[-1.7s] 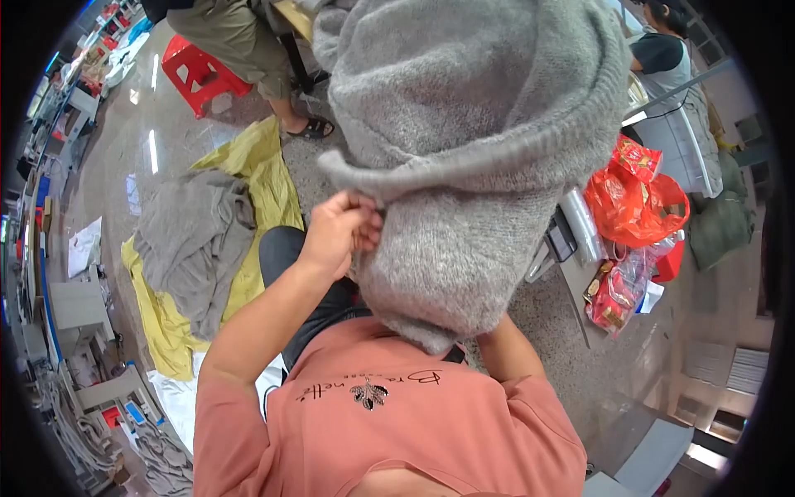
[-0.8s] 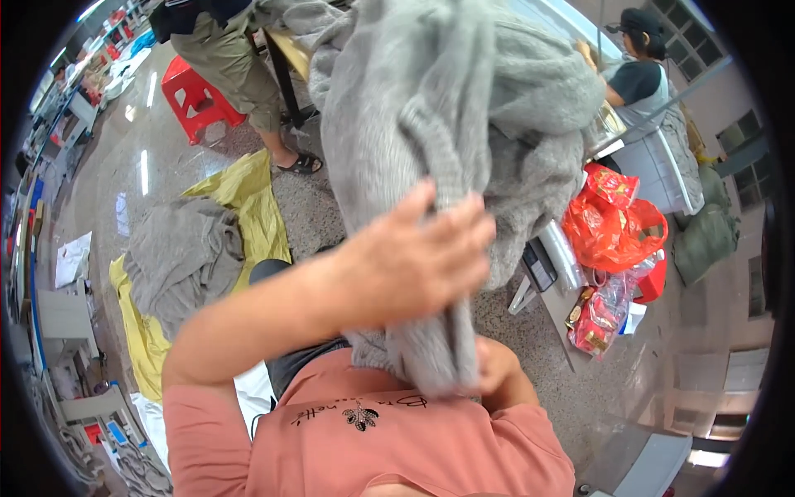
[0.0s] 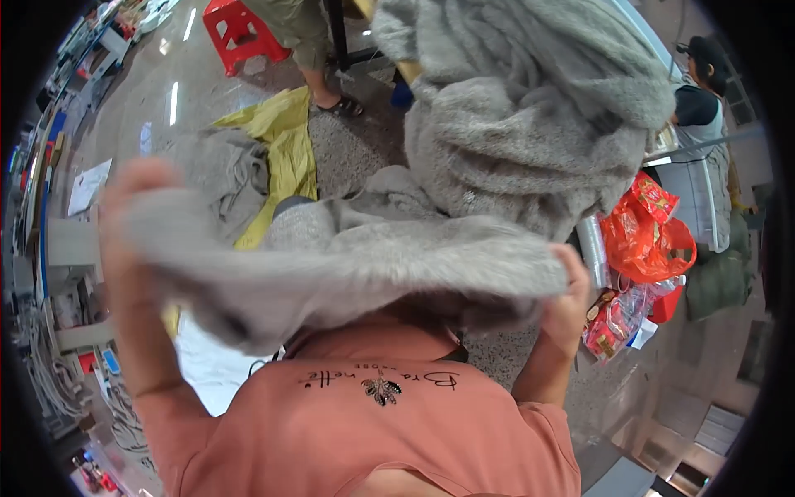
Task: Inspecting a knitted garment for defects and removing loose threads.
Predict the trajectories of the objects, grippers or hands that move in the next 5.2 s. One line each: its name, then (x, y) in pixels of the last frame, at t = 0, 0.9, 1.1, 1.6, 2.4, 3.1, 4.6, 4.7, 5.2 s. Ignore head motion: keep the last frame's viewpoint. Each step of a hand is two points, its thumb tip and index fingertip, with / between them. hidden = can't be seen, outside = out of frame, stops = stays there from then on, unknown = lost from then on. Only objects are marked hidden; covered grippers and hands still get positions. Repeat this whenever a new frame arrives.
grey fuzzy knitted cardigan: (373, 261) (363, 237) (350, 232) (333, 252) (455, 273) (346, 233) (356, 234) (354, 241) (354, 244)
left hand: (170, 233)/(174, 197) (377, 242)/(372, 232) (380, 262)/(373, 254) (353, 223)/(362, 187) (192, 215)/(228, 99) (352, 254)/(354, 250) (351, 234)/(350, 234) (350, 227)/(351, 229) (347, 226)/(348, 229)
right hand: (541, 273)/(556, 251) (414, 288)/(404, 259) (366, 280)/(367, 241) (370, 286)/(359, 274) (370, 291)/(366, 280) (387, 254)/(385, 246) (377, 237)/(373, 229) (373, 229)/(368, 222) (375, 228)/(367, 221)

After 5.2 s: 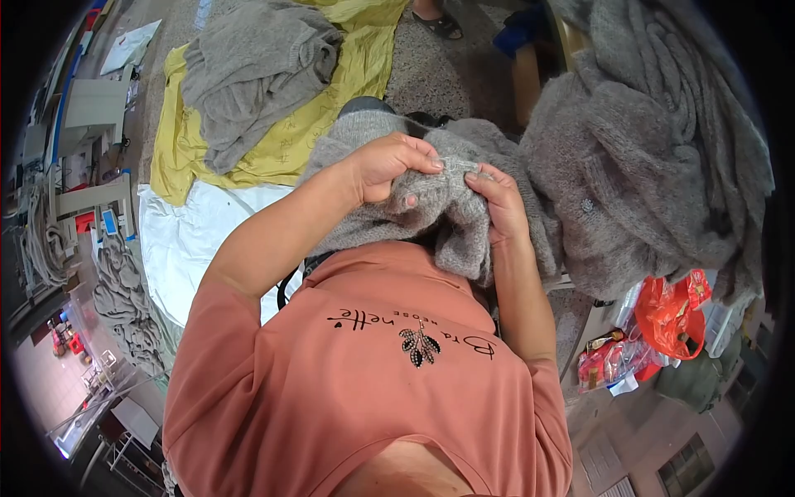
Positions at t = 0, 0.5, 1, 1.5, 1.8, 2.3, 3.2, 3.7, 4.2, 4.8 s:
grey fuzzy knitted cardigan: (437, 186) (435, 185) (429, 186) (424, 193) (413, 197) (409, 196) (435, 177) (434, 183) (431, 183) (429, 187)
left hand: (440, 164)/(439, 168) (419, 210)/(431, 203) (399, 170)/(419, 182) (369, 172)/(370, 161) (327, 149)/(322, 140) (328, 152)/(331, 141) (439, 218)/(443, 207) (433, 236)/(420, 231) (433, 246)/(436, 242) (430, 212)/(435, 223)
right hand: (467, 178)/(460, 166) (475, 179)/(472, 170) (473, 184)/(469, 178) (472, 277)/(463, 263) (420, 310)/(412, 292) (501, 249)/(500, 233) (464, 202)/(461, 193) (451, 213)/(449, 212) (440, 224)/(439, 222) (437, 210)/(431, 204)

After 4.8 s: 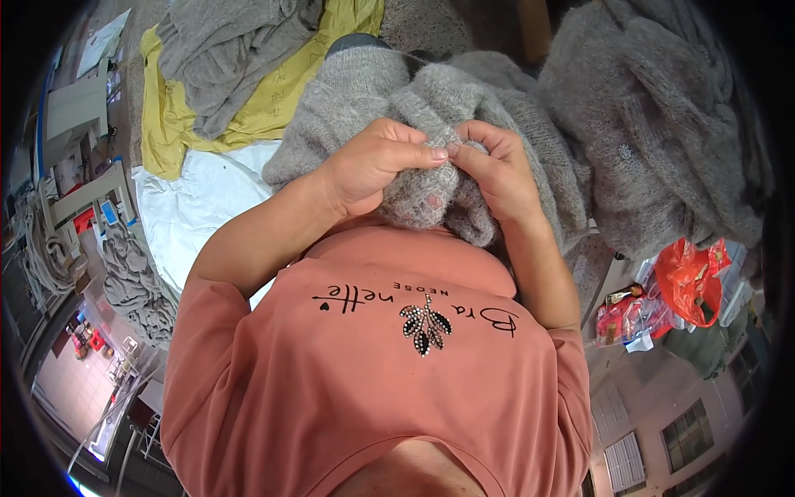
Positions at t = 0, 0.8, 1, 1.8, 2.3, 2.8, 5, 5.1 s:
grey fuzzy knitted cardigan: (437, 124) (435, 127) (433, 126) (439, 119) (447, 112) (446, 110) (443, 111) (442, 116)
left hand: (441, 154)/(447, 167) (439, 160)/(446, 161) (433, 138)/(445, 133) (279, 39)/(304, 27) (439, 130)/(452, 126) (436, 141)/(443, 140) (432, 146)/(434, 148) (429, 145)/(428, 145)
right hand: (449, 151)/(440, 145) (445, 157)/(443, 146) (462, 146)/(464, 125) (571, 149)/(578, 131) (466, 186)/(463, 171) (461, 172)/(453, 158) (461, 146)/(450, 115) (455, 150)/(447, 141)

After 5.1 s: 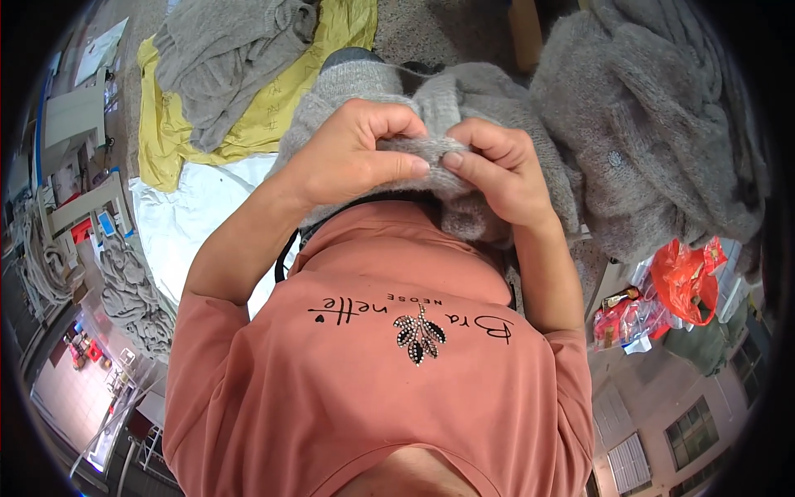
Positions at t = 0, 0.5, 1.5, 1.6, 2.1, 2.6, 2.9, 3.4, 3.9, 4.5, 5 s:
grey fuzzy knitted cardigan: (435, 130) (439, 128) (438, 131) (440, 130) (445, 130) (445, 127) (445, 129) (444, 124) (438, 153) (404, 150) (420, 137)
left hand: (423, 159)/(422, 159) (431, 178)/(432, 172) (376, 100)/(381, 90) (384, 108)/(389, 95) (444, 160)/(439, 168) (431, 157)/(434, 153) (425, 159)/(428, 152) (429, 155)/(431, 149) (379, 143)/(358, 126) (350, 159)/(306, 160) (335, 155)/(296, 158)
right hand: (448, 163)/(440, 155) (446, 169)/(442, 170) (482, 171)/(485, 152) (494, 173)/(495, 153) (464, 190)/(458, 177) (457, 171)/(453, 150) (449, 171)/(442, 150) (462, 176)/(450, 155) (433, 273)/(435, 246) (411, 130)/(403, 136) (501, 117)/(474, 103)

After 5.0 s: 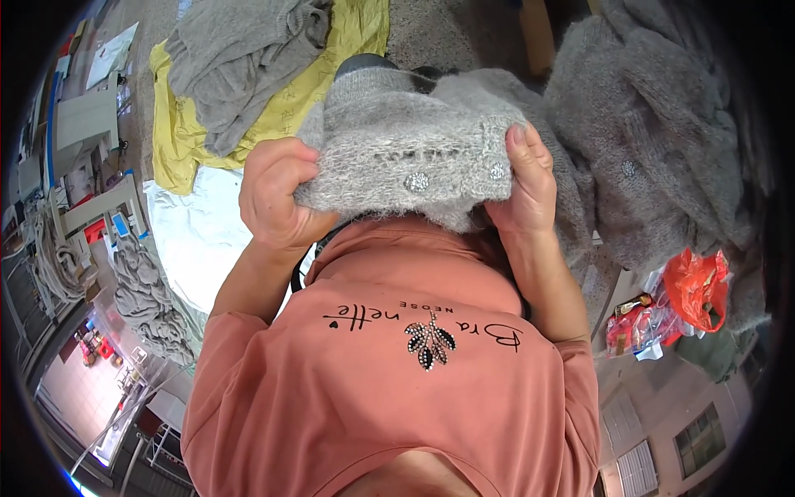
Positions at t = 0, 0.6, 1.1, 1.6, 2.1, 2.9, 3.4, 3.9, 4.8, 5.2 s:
grey fuzzy knitted cardigan: (435, 149) (439, 151) (461, 158) (463, 158) (463, 160) (463, 161) (446, 157) (454, 163) (455, 127) (452, 136)
left hand: (350, 166)/(311, 170) (353, 176)/(313, 181) (441, 187)/(428, 127) (445, 120)/(445, 137) (441, 124)/(441, 138) (451, 138)/(454, 158) (436, 124)/(457, 142) (457, 142)/(442, 144) (431, 56)/(430, 63) (422, 72)/(425, 74)
right hand: (515, 128)/(489, 113) (535, 147)/(502, 120) (534, 139)/(495, 122) (492, 210)/(469, 133) (492, 210)/(464, 135) (521, 181)/(478, 125) (476, 196)/(489, 113) (508, 197)/(468, 127) (486, 182)/(493, 168) (471, 160)/(456, 136)

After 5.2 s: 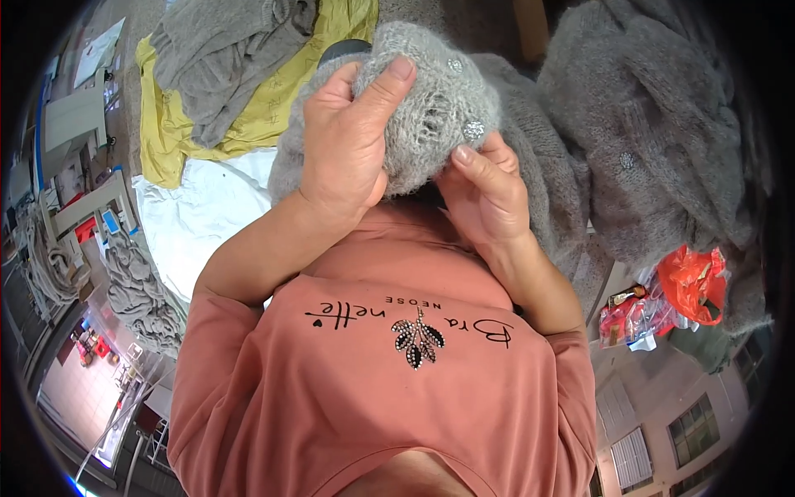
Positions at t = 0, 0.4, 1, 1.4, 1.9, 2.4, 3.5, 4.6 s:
grey fuzzy knitted cardigan: (437, 124) (437, 129) (436, 131) (426, 131) (406, 121) (402, 109) (434, 138) (438, 132)
left hand: (404, 56)/(408, 58) (396, 55)/(408, 58) (391, 58)/(400, 64) (370, 69)/(351, 57) (357, 95)/(361, 75) (365, 101)/(356, 96) (389, 152)/(399, 143) (405, 170)/(415, 157)
right hand: (458, 150)/(442, 124) (480, 146)/(452, 115) (480, 153)/(456, 125) (439, 158)/(457, 125) (402, 156)/(410, 117) (403, 131)/(405, 109) (497, 180)/(489, 160) (468, 176)/(467, 159)

